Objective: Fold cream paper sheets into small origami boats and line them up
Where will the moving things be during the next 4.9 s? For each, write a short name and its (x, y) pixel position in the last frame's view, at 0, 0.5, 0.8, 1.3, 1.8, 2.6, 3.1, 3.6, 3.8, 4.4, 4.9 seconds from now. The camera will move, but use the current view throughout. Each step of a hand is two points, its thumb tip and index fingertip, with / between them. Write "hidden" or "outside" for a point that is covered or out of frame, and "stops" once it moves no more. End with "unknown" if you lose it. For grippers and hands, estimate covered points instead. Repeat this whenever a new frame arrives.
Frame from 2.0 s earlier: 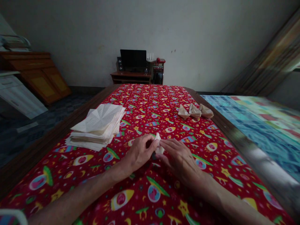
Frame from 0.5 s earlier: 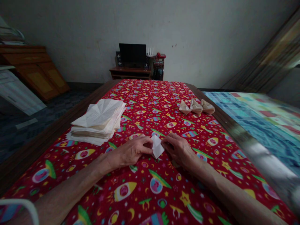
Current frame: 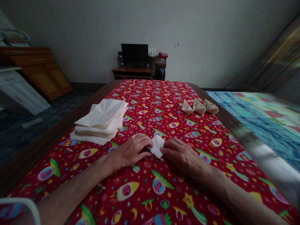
cream paper folded into a boat: (157, 146) (158, 142) (157, 141) (157, 141) (156, 143) (161, 143) (158, 142) (157, 144) (156, 144) (155, 140) (161, 137)
left hand: (151, 154)/(154, 150) (152, 149)/(157, 148) (153, 145)/(152, 147) (152, 143)/(148, 146) (151, 147)/(147, 150) (158, 161)/(164, 145) (156, 161)/(161, 145) (145, 157)/(152, 148) (145, 147)/(146, 148) (155, 144)/(152, 139) (157, 135)/(158, 118)
right hand: (165, 156)/(161, 155) (166, 152)/(160, 153) (164, 145)/(165, 150) (164, 143)/(167, 147) (164, 143)/(167, 146) (164, 143)/(168, 147) (166, 160)/(156, 146) (174, 162)/(165, 149) (169, 157)/(164, 150) (161, 145)/(160, 146) (166, 136)/(166, 139)

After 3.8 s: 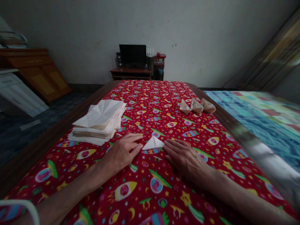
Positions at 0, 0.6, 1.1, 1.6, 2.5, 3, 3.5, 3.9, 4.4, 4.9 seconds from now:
cream paper folded into a boat: (154, 144) (153, 140) (159, 136) (158, 138) (155, 141) (155, 142) (156, 142) (156, 142) (155, 138) (153, 132)
left hand: (142, 147)/(144, 147) (153, 143)/(150, 139) (155, 134)/(155, 118) (154, 137)/(156, 138) (151, 142)/(151, 143) (152, 141)/(148, 143) (155, 140)/(148, 142) (150, 142)/(146, 139) (154, 141)/(150, 139) (148, 135)/(149, 137)
right hand: (167, 156)/(162, 150) (159, 144)/(157, 146) (163, 136)/(164, 138) (165, 137)/(162, 139) (161, 140)/(161, 142) (161, 140)/(164, 142) (157, 141)/(162, 141) (160, 140)/(163, 140) (160, 140)/(161, 141) (158, 142)/(157, 138)

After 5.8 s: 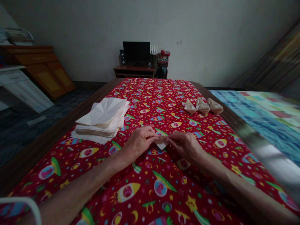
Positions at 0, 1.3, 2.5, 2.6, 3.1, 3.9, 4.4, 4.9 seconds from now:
cream paper folded into a boat: (161, 142) (160, 145) (161, 146) (161, 145) (161, 146) (161, 146) (161, 146) (162, 149)
left hand: (157, 138)/(158, 141) (154, 145)/(154, 146) (158, 144)/(151, 146) (159, 144)/(151, 145) (159, 144)/(151, 145) (155, 140)/(151, 142) (160, 141)/(158, 144) (162, 141)/(162, 144)
right hand: (167, 140)/(167, 145) (166, 144)/(165, 146) (163, 144)/(167, 147) (163, 144)/(167, 147) (163, 143)/(168, 146) (168, 145)/(171, 145) (167, 146)/(166, 142) (166, 142)/(165, 148)

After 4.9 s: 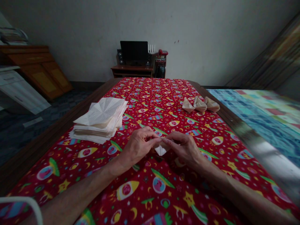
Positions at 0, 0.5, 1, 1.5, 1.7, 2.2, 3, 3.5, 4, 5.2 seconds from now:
cream paper folded into a boat: (160, 147) (161, 133) (161, 138) (163, 137) (164, 137) (163, 138) (161, 137) (161, 135) (161, 137) (162, 144)
left hand: (161, 139)/(160, 142) (150, 128)/(150, 132) (147, 134)/(148, 133) (151, 147)/(163, 139) (159, 152)/(165, 139) (157, 151)/(162, 141) (152, 138)/(155, 133) (154, 133)/(155, 133) (153, 134)/(154, 134) (157, 139)/(161, 137)
right hand: (164, 140)/(164, 147) (175, 129)/(175, 134) (175, 134)/(176, 138) (175, 135)/(176, 137) (174, 138)/(169, 133) (169, 160)/(163, 140) (171, 142)/(170, 144) (169, 138)/(168, 136) (171, 140)/(170, 140) (167, 140)/(170, 143)

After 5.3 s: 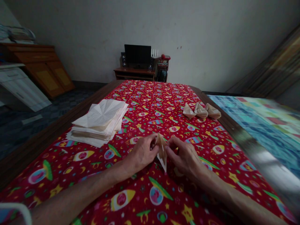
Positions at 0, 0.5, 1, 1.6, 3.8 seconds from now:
cream paper folded into a boat: (162, 151) (163, 152) (169, 155) (169, 154) hidden
left hand: (157, 146)/(162, 143) (155, 147)/(162, 144) (164, 147)/(167, 149) (162, 145)/(163, 149) (156, 146)/(161, 144)
right hand: (166, 147)/(169, 150) (170, 149)/(173, 153) (167, 149)/(170, 152) (170, 146)/(169, 143) unknown

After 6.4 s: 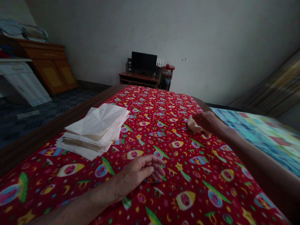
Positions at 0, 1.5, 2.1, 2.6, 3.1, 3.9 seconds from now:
creased cream paper sheet: (100, 120) (100, 120) (100, 120) (100, 120) (99, 120) (88, 131)
left hand: (156, 168)/(163, 165) (104, 137)/(103, 129) (101, 139)/(103, 126) unknown
right hand: (194, 114)/(196, 115) (166, 164)/(171, 172) stops

